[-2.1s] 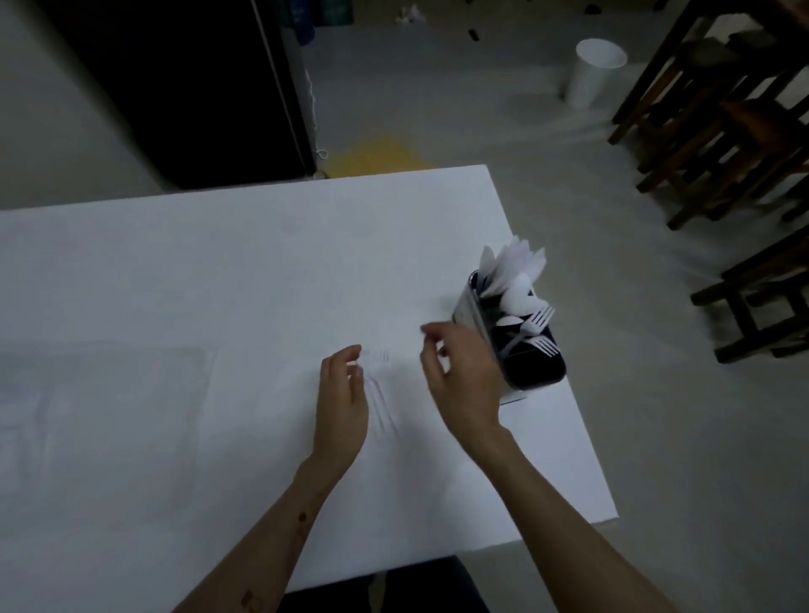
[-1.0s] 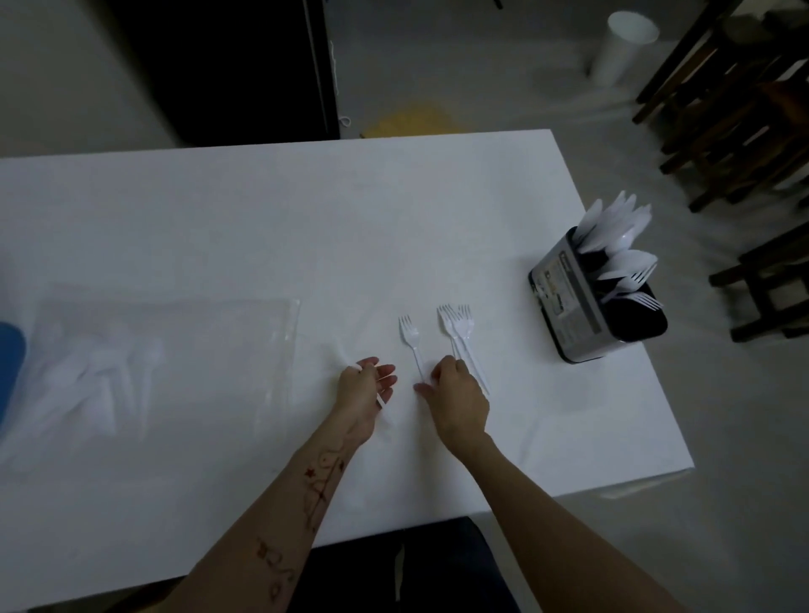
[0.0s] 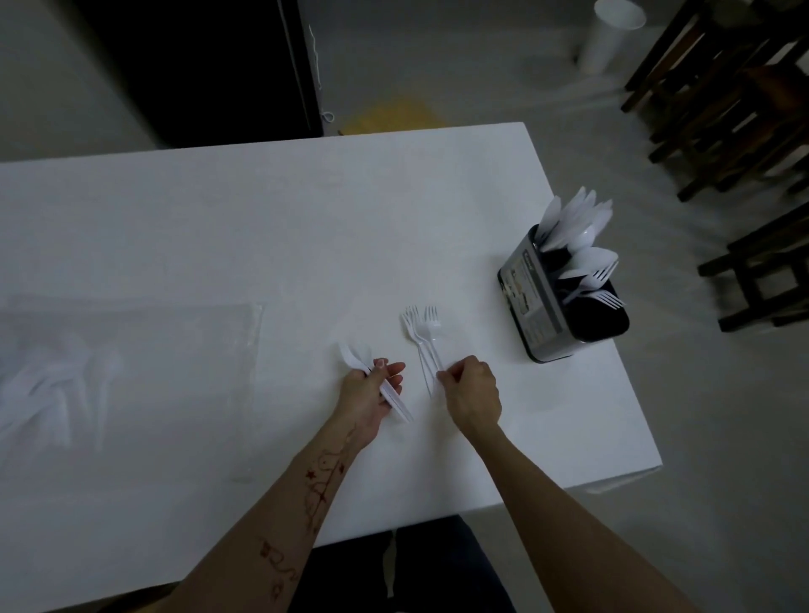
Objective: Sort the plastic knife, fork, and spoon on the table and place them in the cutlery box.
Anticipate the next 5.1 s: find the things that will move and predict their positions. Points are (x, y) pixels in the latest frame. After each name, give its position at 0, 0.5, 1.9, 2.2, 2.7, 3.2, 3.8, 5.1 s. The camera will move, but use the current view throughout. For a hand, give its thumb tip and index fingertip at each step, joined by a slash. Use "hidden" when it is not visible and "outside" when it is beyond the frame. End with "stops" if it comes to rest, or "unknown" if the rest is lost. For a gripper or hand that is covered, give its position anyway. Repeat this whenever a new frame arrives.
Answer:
white plastic fork: (377, 382) (391, 365) (372, 381) (365, 379) (346, 385) (374, 372) (536, 247) hidden
white plastic fork: (436, 351) (396, 364) hidden hidden hidden hidden hidden hidden
white plastic fork: (425, 350) (425, 350) (426, 353) (414, 351) (349, 385) hidden hidden hidden
white plastic fork: (420, 351) (420, 351) (420, 351) (420, 351) (390, 364) (379, 370) hidden hidden
left hand: (386, 364)/(392, 364) (403, 350)/(413, 349) (376, 364)/(383, 359) (375, 359)/(379, 357) (352, 366)/(359, 366) (383, 350)/(391, 349) (528, 226)/(544, 231) (547, 320)/(522, 268)
right hand: (444, 370)/(452, 373) (416, 385)/(433, 389) (430, 376)/(440, 375) (429, 370)/(438, 370) (405, 379)/(418, 376) (407, 390)/(413, 389) (616, 290)/(606, 290) (625, 268)/(609, 258)

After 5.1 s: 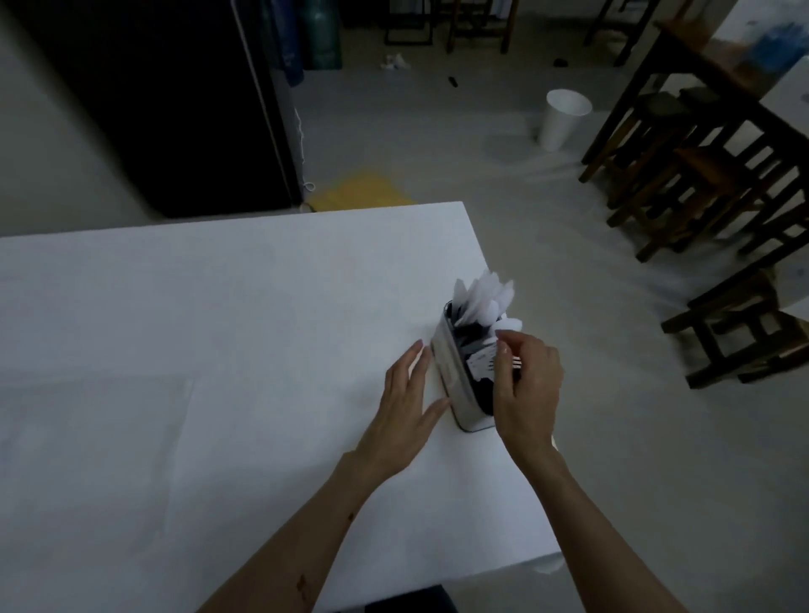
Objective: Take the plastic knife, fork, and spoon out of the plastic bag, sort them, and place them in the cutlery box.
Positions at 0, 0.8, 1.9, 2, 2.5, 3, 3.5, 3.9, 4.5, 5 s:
clear plastic bag: (78, 461) outside (7, 493) outside outside outside (88, 488) (78, 491) (78, 501) (102, 504)
bunch of white plastic cutlery: outside outside (181, 445) (185, 444) (200, 442) (237, 431) (233, 445) (233, 445) (233, 445) (231, 456)
left hand: (449, 395)/(428, 344) (98, 520)/(97, 491) (75, 421)/(84, 421) (46, 416)/(59, 411) outside/(25, 410) (79, 393)/(42, 418) (185, 440)/(127, 381) (224, 467)/(213, 446) (211, 463)/(200, 463) (70, 460)/(44, 469)
right hand: (509, 348)/(500, 337) (144, 472)/(176, 460) (326, 412)/(335, 416) (325, 413)/(333, 417) (313, 422)/(312, 424) (327, 417)/(327, 427) (319, 428)/(330, 432) (309, 430)/(321, 439) stops

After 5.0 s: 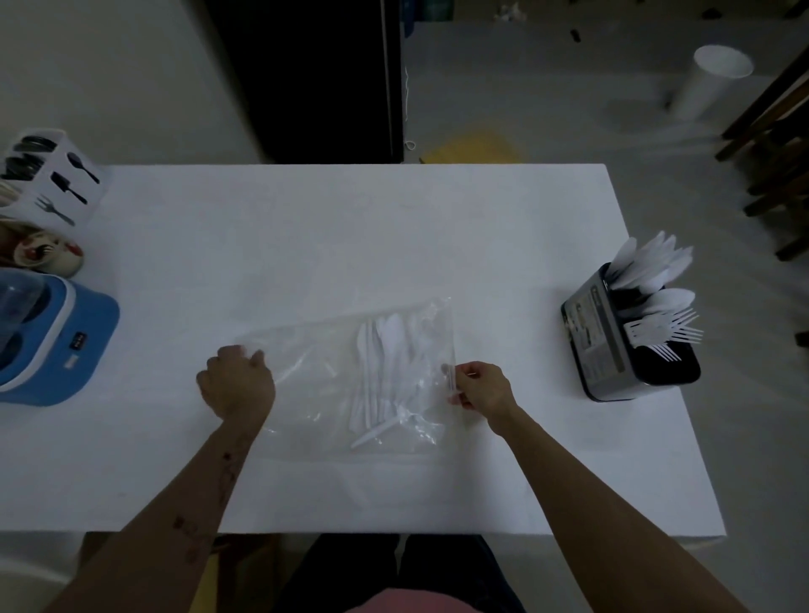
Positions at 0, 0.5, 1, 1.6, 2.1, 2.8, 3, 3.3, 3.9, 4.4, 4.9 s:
clear plastic bag: (344, 382) (343, 346) (338, 360) (329, 361) (326, 362) (327, 363) (323, 359) (320, 360) (317, 360) (312, 363) (307, 362)
bunch of white plastic cutlery: (386, 377) (417, 364) (418, 361) (441, 364) (441, 358) (437, 361) (436, 367) (433, 366) (428, 363) (454, 368) (460, 365)
left hand: (255, 355)/(234, 359) (262, 272)/(271, 270) (237, 313)/(239, 307) (242, 315)/(207, 303) (402, 392)/(382, 337) (358, 375)/(364, 364) (355, 372)/(363, 360) (343, 381)/(354, 364) (343, 390)/(347, 372) (344, 376)/(352, 360) (328, 391)/(336, 388)
right hand: (444, 365)/(450, 378) (464, 386)/(452, 389) (418, 358)/(449, 371) (471, 365)/(485, 374) (432, 368)/(446, 378) (433, 398)/(429, 391) (470, 364)/(464, 362) (453, 376)/(436, 359) (425, 372)/(417, 369) (487, 374)/(467, 353) (406, 382)/(387, 366)

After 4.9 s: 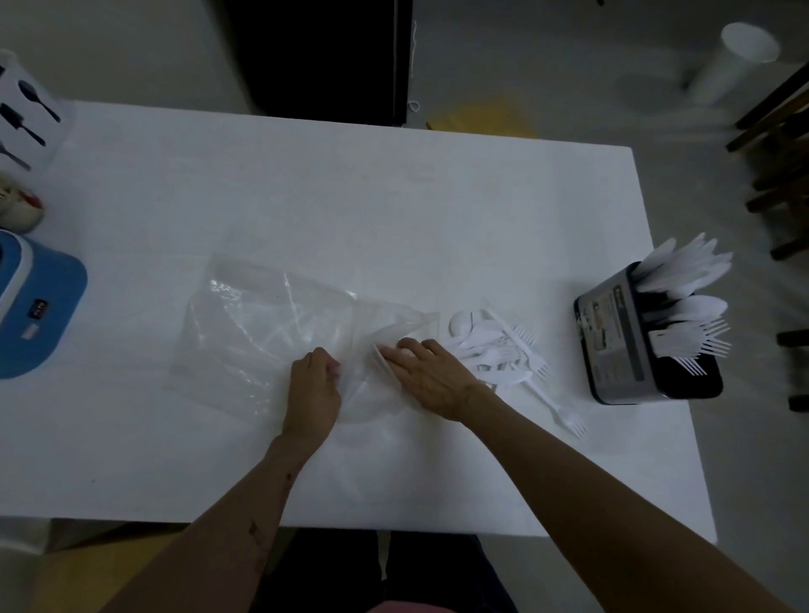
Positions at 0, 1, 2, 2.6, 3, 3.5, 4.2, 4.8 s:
clear plastic bag: (301, 348) (304, 346) (281, 345) (278, 346) (273, 353) (280, 350) (276, 347) (272, 332)
bunch of white plastic cutlery: (468, 360) (475, 356) (482, 365) (490, 365) stops
left hand: (323, 379)/(332, 377) (331, 376)/(334, 380) (311, 380)/(323, 338) (370, 396)/(360, 368) (344, 371)/(345, 379) (312, 365)/(318, 360) (303, 364)/(302, 362) (320, 356)/(319, 354)
right hand: (408, 375)/(387, 355) (420, 364)/(408, 369) (486, 375)/(459, 345) (427, 440)/(378, 414) (424, 439)/(384, 424) (431, 440)/(388, 422) (417, 407)/(398, 388) (417, 386)/(399, 370)

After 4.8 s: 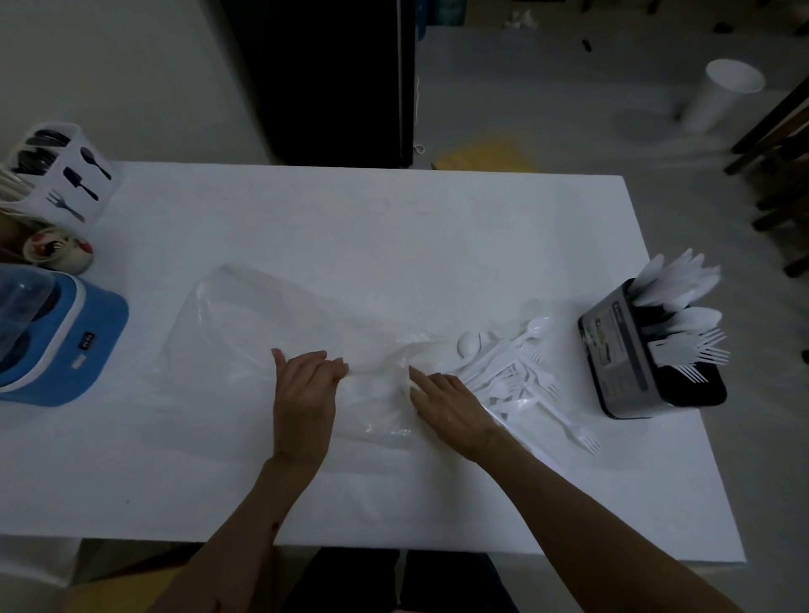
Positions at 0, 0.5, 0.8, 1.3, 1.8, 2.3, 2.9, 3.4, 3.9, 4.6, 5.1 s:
clear plastic bag: (293, 358) (301, 377) (306, 379) (300, 376) (222, 367) (228, 371) (209, 369) stops
bunch of white plastic cutlery: (506, 377) (506, 377) (506, 377) (491, 378) (481, 375) (497, 374) stops
white plastic knife: hidden hidden hidden hidden (420, 384) (420, 384) (420, 384) (426, 370) (402, 375) (362, 393) (403, 398)
white plastic knife: hidden hidden hidden hidden hidden hidden hidden hidden (427, 375) (418, 386) (406, 377)
left hand: (339, 375)/(337, 373) (329, 388)/(331, 391) (328, 396)/(330, 394) (321, 397)/(322, 395) (229, 386)/(229, 377) (334, 402)/(306, 351) (358, 382)/(347, 351) (433, 379)/(419, 375) (404, 374)/(402, 370) (365, 376)/(374, 377) (402, 358)/(415, 370)
right hand: (430, 404)/(412, 389) (420, 400)/(411, 394) (414, 412)/(405, 400) (467, 375)/(454, 373) (491, 386)/(461, 362) (457, 396)/(439, 367) (491, 424)/(475, 386) (528, 398)/(514, 383) (476, 370)/(476, 371) (416, 380)/(427, 388) (414, 388)/(423, 390)

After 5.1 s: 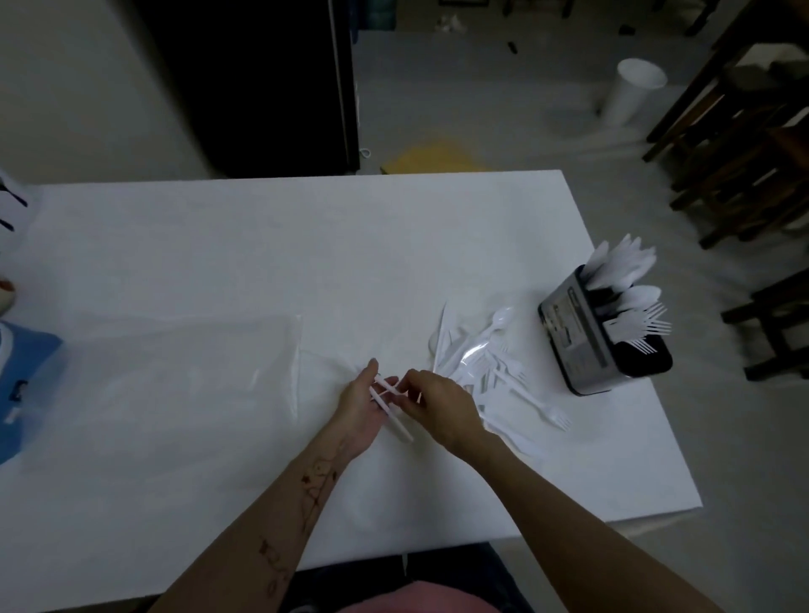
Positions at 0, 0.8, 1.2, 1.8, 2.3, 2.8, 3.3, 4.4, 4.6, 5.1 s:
white plastic knife: (383, 404) (374, 395) (389, 384) (367, 408) (377, 410) (379, 408) (392, 401) (392, 408) (387, 406) (391, 400)
white plastic knife: (440, 339) (431, 341) (396, 383) hidden hidden hidden hidden hidden hidden hidden
white plastic knife: hidden hidden hidden hidden hidden (450, 393) (465, 382) (399, 404) (397, 404) (398, 398)
left hand: (379, 365)/(392, 375) (363, 358)/(382, 371) (394, 364)/(398, 361) (363, 379)/(372, 382) (373, 381)/(381, 384) (376, 379)/(382, 383) (390, 380)/(399, 374) (399, 381)/(399, 383) (404, 389)/(398, 385) (400, 376)/(400, 379)
right hand: (394, 393)/(403, 393) (435, 359)/(443, 362) (418, 406)/(429, 408) (437, 380)/(428, 363) (440, 394)/(456, 388) (437, 386)/(452, 384) (458, 387)/(464, 379) (442, 388)/(462, 404) (441, 392)/(453, 403) (450, 391)/(461, 397)

